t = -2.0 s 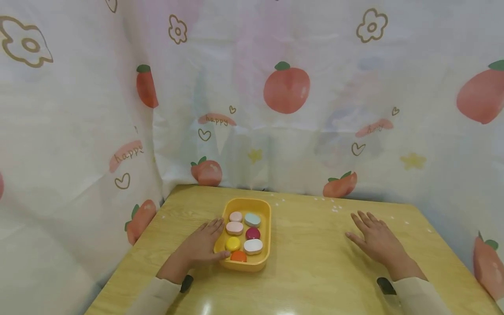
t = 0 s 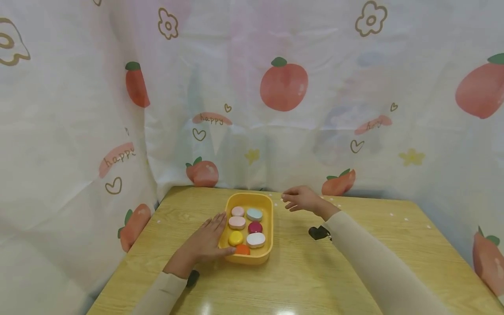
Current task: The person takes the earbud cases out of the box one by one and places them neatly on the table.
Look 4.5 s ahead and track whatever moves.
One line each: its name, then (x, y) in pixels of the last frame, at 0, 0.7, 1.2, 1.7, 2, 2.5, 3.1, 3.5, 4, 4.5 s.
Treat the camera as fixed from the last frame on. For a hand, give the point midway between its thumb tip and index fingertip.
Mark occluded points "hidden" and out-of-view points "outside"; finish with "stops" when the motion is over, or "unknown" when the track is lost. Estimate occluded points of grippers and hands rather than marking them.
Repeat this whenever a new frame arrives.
right hand: (291, 195) (277, 196) (267, 199) (262, 202) (259, 204) (256, 211) (259, 216) (258, 215) (257, 211) (253, 207)

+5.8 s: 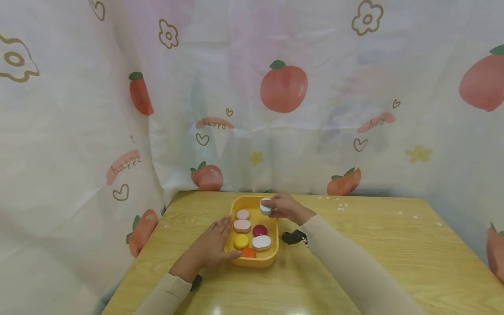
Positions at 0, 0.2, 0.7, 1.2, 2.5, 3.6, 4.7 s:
light blue oval earbud case: (266, 207) (271, 207) (283, 207) (294, 208) (314, 215) (315, 220) (315, 221)
right hand: (272, 204) (277, 204) (289, 205) (300, 204) (320, 212) (321, 216) (322, 218)

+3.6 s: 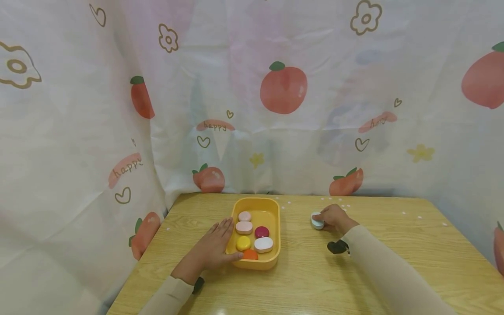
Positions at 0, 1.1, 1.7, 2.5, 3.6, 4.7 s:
right hand: (323, 217) (324, 219) (326, 218) (321, 205) (282, 199) (267, 205)

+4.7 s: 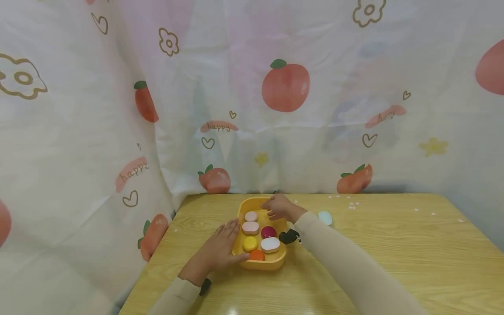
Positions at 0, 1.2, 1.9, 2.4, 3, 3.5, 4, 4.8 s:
round pale pink earbud case: (250, 216) (250, 216) (250, 217) (250, 216) (253, 214) (255, 215) (254, 214) (267, 214)
right hand: (273, 205) (259, 215) (260, 213) (261, 214) (262, 212) (263, 214) (264, 213) (276, 212)

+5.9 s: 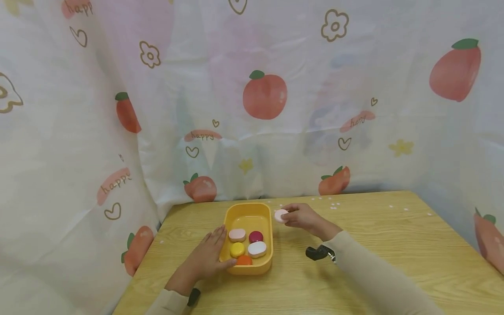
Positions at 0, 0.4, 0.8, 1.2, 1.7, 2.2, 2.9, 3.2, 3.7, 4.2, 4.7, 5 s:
round pale pink earbud case: (281, 215) (292, 214) (304, 215) (311, 215) (321, 216) (325, 218) (325, 220) stops
right hand: (290, 213) (300, 211) (312, 212) (320, 211) (329, 212) (333, 215) (333, 218) (336, 219) (338, 221) (338, 220) (337, 222) (339, 216)

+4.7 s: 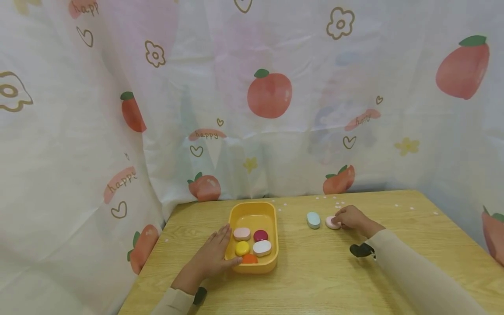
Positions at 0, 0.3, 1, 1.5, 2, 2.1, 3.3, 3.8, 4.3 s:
right hand: (342, 221) (344, 215) (334, 208) (323, 203) (305, 201) (301, 202) (273, 211) (262, 217) (257, 223)

